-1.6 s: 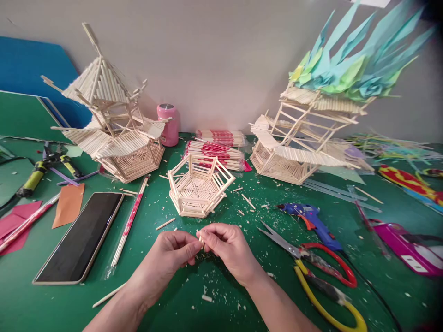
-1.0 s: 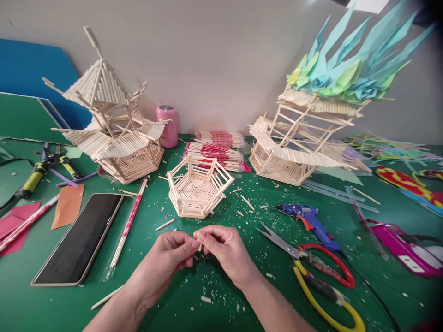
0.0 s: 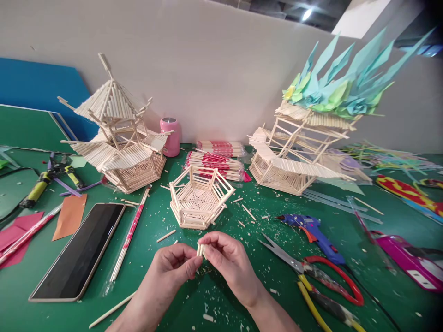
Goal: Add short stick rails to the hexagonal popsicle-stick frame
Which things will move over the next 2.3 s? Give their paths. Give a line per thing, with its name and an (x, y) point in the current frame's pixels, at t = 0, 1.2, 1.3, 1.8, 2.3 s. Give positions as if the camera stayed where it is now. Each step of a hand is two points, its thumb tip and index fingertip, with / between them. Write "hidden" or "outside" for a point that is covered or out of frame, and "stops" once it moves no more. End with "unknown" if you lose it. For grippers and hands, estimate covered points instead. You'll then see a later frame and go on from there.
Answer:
red and yellow handled scissors: (311, 277) (311, 277) (311, 277) (322, 290) (237, 286)
left hand: (205, 254)/(202, 268) (209, 255)/(209, 269) (209, 255)/(209, 271) (209, 258)/(208, 275) (204, 257)/(205, 269)
right hand: (203, 246)/(199, 248) (329, 289)/(322, 265) (338, 302)/(326, 271) (328, 303)/(317, 273) (241, 311)/(238, 263)

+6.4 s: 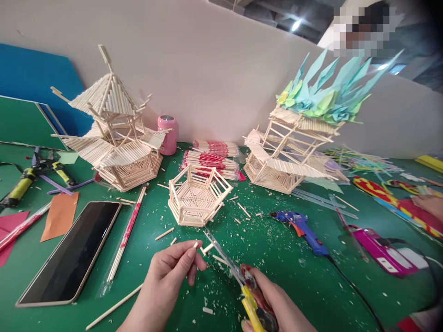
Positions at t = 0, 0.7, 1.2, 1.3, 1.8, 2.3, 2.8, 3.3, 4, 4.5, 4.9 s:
red and yellow handled scissors: hidden (240, 297) (240, 307) (240, 307) (234, 293) stops
short wooden stick: (197, 245) (196, 254) (201, 259) (202, 260) (206, 266) (206, 265) (208, 265) (207, 267) (208, 269) (207, 266) (207, 263)
left hand: (200, 246)/(207, 249) (197, 266)/(210, 268) (204, 280)/(219, 272) (204, 281)/(219, 273) (197, 271)/(208, 275) (202, 270)/(211, 286) (211, 272)/(220, 283) (204, 272)/(210, 275) (211, 274)/(218, 281) (207, 269)/(212, 276) (211, 268)/(212, 284)

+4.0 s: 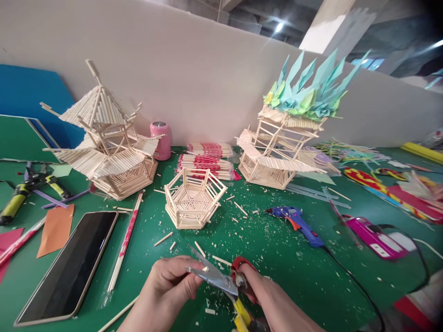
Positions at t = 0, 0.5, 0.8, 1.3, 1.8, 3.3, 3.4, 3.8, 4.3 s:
red and yellow handled scissors: (237, 293) (234, 288) (235, 290) (236, 295) (233, 285) (231, 290) (230, 290) (234, 286) (233, 287)
short wooden stick: (205, 269) (204, 267) (204, 264) (206, 267) (204, 261) stops
left hand: (208, 273)/(215, 280) (204, 269)/(210, 275) (207, 268)/(210, 284) (210, 271)/(213, 287) (203, 266)/(208, 274) (204, 267)/(211, 282) (203, 265)/(208, 281) (204, 267)/(212, 279) (205, 264)/(209, 274)
right hand: outside/(232, 279) (242, 327)/(232, 280) (242, 324)/(231, 287) (241, 329)/(231, 290) (235, 323)/(230, 275) unknown

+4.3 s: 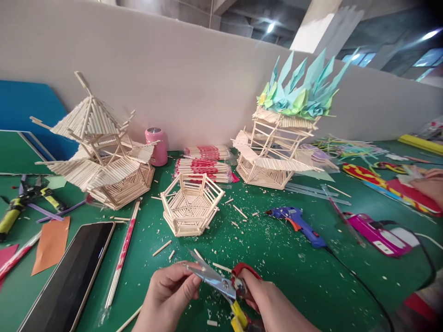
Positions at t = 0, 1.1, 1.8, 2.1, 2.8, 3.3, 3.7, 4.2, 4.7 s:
red and yellow handled scissors: (235, 296) (242, 287) (229, 260) (234, 243) (215, 251) stops
short wooden stick: (202, 270) (196, 271) (205, 301) (199, 273) (202, 268) (202, 277) (201, 279) (200, 279) (200, 272)
left hand: (203, 274)/(208, 284) (197, 270)/(201, 278) (204, 295)/(211, 303) (199, 271)/(205, 277) (205, 266)/(207, 283) (204, 267)/(208, 288) (202, 270)/(206, 285) (203, 269)/(205, 287) (208, 271)/(211, 287)
right hand: outside/(231, 286) (243, 320)/(242, 291) (208, 289)/(215, 268) (210, 266)/(220, 255) (204, 271)/(207, 253) (203, 266)/(207, 251) (203, 272)/(208, 255) stops

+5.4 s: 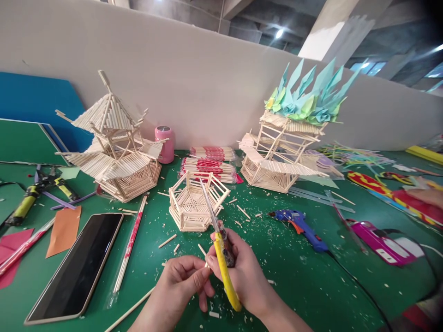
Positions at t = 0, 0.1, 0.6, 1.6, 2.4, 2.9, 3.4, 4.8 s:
red and yellow handled scissors: (221, 244) (220, 245) (219, 252) (244, 279) (242, 281) (242, 283) (242, 285) (285, 264)
short wooden stick: (207, 265) (207, 264) (207, 265) (195, 248) (197, 254) (196, 253) (199, 257) (219, 285)
left hand: (216, 264)/(215, 280) (218, 265)/(217, 279) (219, 266)/(222, 279) (201, 254)/(205, 254) (196, 260)/(204, 257) (195, 262)/(205, 259) (198, 262)/(205, 262) (228, 287)/(229, 305)
right hand: (208, 260)/(215, 247) (208, 262)/(214, 247) (208, 266)/(211, 244) (245, 302)/(242, 267) (246, 307)/(239, 268) unknown

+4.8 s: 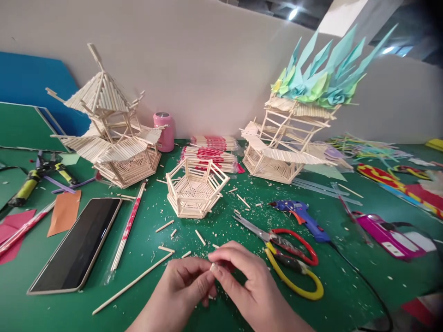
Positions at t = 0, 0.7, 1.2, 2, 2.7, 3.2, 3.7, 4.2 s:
hexagonal stick frame: (196, 189) (196, 189) (196, 189) (197, 192) (197, 192) (200, 188) (205, 186) (206, 187)
short wooden stick: (212, 267) (212, 254) (203, 249) (189, 236) (200, 226) (205, 216) hidden hidden
left hand: (220, 269)/(221, 286) (174, 270)/(180, 269) (201, 252)/(201, 262) (186, 239)/(188, 246) (187, 228)/(197, 226) (196, 216)/(208, 215) (201, 213)/(212, 210) (203, 215)/(215, 212)
right hand: (216, 266)/(208, 260) (216, 246)/(212, 251) (208, 237)/(204, 242) (208, 193)/(208, 205) (215, 180)/(215, 194) (218, 176)/(218, 191) (314, 211)/(317, 204) (309, 224)/(312, 223)

